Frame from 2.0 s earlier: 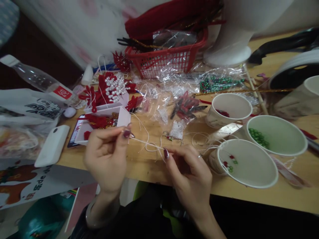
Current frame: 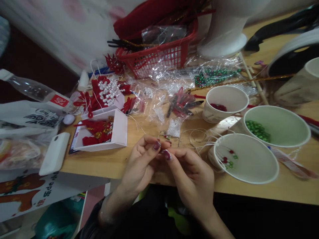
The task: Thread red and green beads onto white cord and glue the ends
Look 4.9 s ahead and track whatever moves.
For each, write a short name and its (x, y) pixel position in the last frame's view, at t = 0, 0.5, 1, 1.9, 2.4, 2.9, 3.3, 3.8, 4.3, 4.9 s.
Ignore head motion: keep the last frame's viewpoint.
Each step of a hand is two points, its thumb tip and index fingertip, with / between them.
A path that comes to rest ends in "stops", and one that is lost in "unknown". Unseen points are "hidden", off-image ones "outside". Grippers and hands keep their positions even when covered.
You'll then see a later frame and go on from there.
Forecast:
left hand: (162, 144)/(156, 143) (159, 148)/(155, 149) (160, 143)/(153, 146) (164, 144)/(160, 144) (162, 148)/(161, 146) (161, 149)/(159, 147) (162, 148)/(159, 146) (157, 149)/(154, 147) (157, 156)/(157, 153) (157, 149)/(156, 149)
right hand: (165, 156)/(162, 154) (168, 152)/(162, 153) (166, 157)/(161, 158) (166, 156)/(163, 161) (166, 159)/(163, 165) (164, 159)/(161, 166) (164, 159)/(159, 162) (163, 158)/(157, 158) (164, 159)/(156, 160) (163, 158)/(153, 156)

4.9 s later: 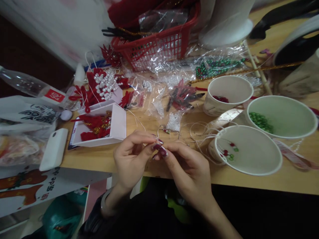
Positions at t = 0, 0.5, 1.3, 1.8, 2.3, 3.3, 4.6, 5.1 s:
white cord: (159, 144) (158, 141) (158, 142) (158, 145) (157, 149) (154, 149) (152, 149) (152, 151)
left hand: (157, 143)/(155, 142) (155, 145)/(158, 142) (156, 143)/(155, 142) (156, 143)/(157, 140) (158, 149)/(158, 144) (154, 154)/(154, 150) (149, 158)/(156, 154) (147, 153)/(151, 155)
right hand: (163, 151)/(153, 149) (160, 151)/(156, 144) (164, 150)/(158, 148) (164, 153)/(158, 154) (162, 155)/(156, 156) (162, 158)/(148, 159) stops

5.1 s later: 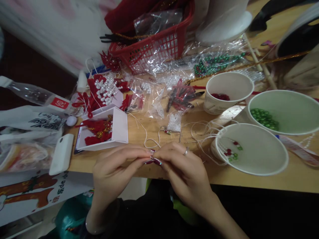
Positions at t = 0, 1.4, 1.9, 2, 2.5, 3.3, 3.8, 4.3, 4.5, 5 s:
white cord: (152, 153) (152, 154) (153, 149) (154, 149) (140, 144) (156, 148) (153, 152) (155, 150) stops
left hand: (147, 155)/(151, 157) (146, 153)/(151, 154) (151, 150)/(152, 152) (151, 150)/(152, 152) (96, 139)/(106, 137) (153, 148)/(154, 148) (152, 149)/(154, 151) (155, 146)/(154, 146) stops
right hand: (160, 160)/(146, 162) (159, 158)/(149, 160) (157, 156)/(155, 152) (158, 156)/(154, 155) (163, 150)/(160, 152) (163, 157)/(153, 156) (162, 159)/(153, 158) (163, 155)/(154, 153) (162, 156)/(155, 156) (162, 154)/(155, 156)

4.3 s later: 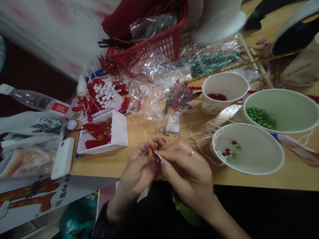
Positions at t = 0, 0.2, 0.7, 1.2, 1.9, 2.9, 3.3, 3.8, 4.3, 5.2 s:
white cord: (153, 152) (153, 152) (154, 150) (155, 152) (151, 155) (151, 153) (142, 158) (122, 154) (147, 148) (148, 151)
left hand: (152, 148)/(152, 148) (152, 148)/(151, 147) (152, 146)/(153, 146) (157, 150)/(158, 150) (150, 160)/(148, 161) (150, 158)/(149, 165) (131, 155)/(133, 160) unknown
right hand: (161, 157)/(152, 155) (161, 158)/(153, 158) (160, 156)/(153, 158) (161, 157)/(154, 162) (158, 160)/(145, 158) (162, 159)/(147, 158) (158, 160)/(150, 162) (166, 154)/(163, 154) (162, 154)/(157, 151) (159, 157)/(150, 150)

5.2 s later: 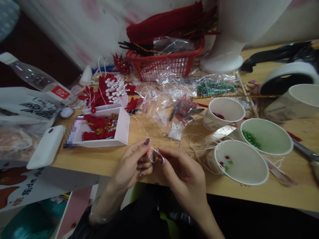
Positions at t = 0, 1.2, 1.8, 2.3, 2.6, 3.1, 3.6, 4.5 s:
white cord: (154, 151) (161, 157) (161, 154) (160, 157) (157, 155) (157, 154) (150, 150) (153, 151)
left hand: (152, 139)/(147, 157) (164, 162)/(169, 159) (161, 158)/(166, 164) (159, 159)/(164, 160) (152, 156)/(158, 161) (146, 150)/(154, 150) (155, 106)/(160, 108) (158, 101)/(158, 103)
right hand: (163, 160)/(157, 151) (166, 161)/(160, 163) (165, 160)/(158, 164) (163, 159)/(158, 162) (160, 159)/(156, 161) (161, 159)/(155, 160) (159, 164)/(155, 167) (160, 162)/(154, 168)

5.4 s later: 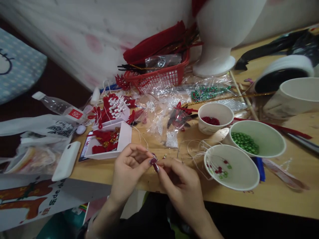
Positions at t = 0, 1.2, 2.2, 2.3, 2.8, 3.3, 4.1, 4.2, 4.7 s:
white cord: (155, 159) (156, 163) (156, 163) (156, 163) (155, 162) (156, 164) (154, 166) (151, 168) (132, 149)
left hand: (154, 158)/(144, 152) (157, 157)/(151, 150) (157, 158)/(152, 150) (157, 158)/(152, 151) (156, 160)/(155, 158) (155, 161)/(155, 161) (150, 163)/(154, 171) (145, 160)/(149, 167) (45, 137)/(64, 143)
right hand: (159, 167)/(154, 168) (160, 168)/(153, 170) (160, 167)/(155, 168) (160, 167)/(155, 169) (161, 167)/(154, 167) (160, 168)/(154, 166) (160, 167)/(153, 171) (160, 167)/(153, 169) (171, 160)/(164, 152)

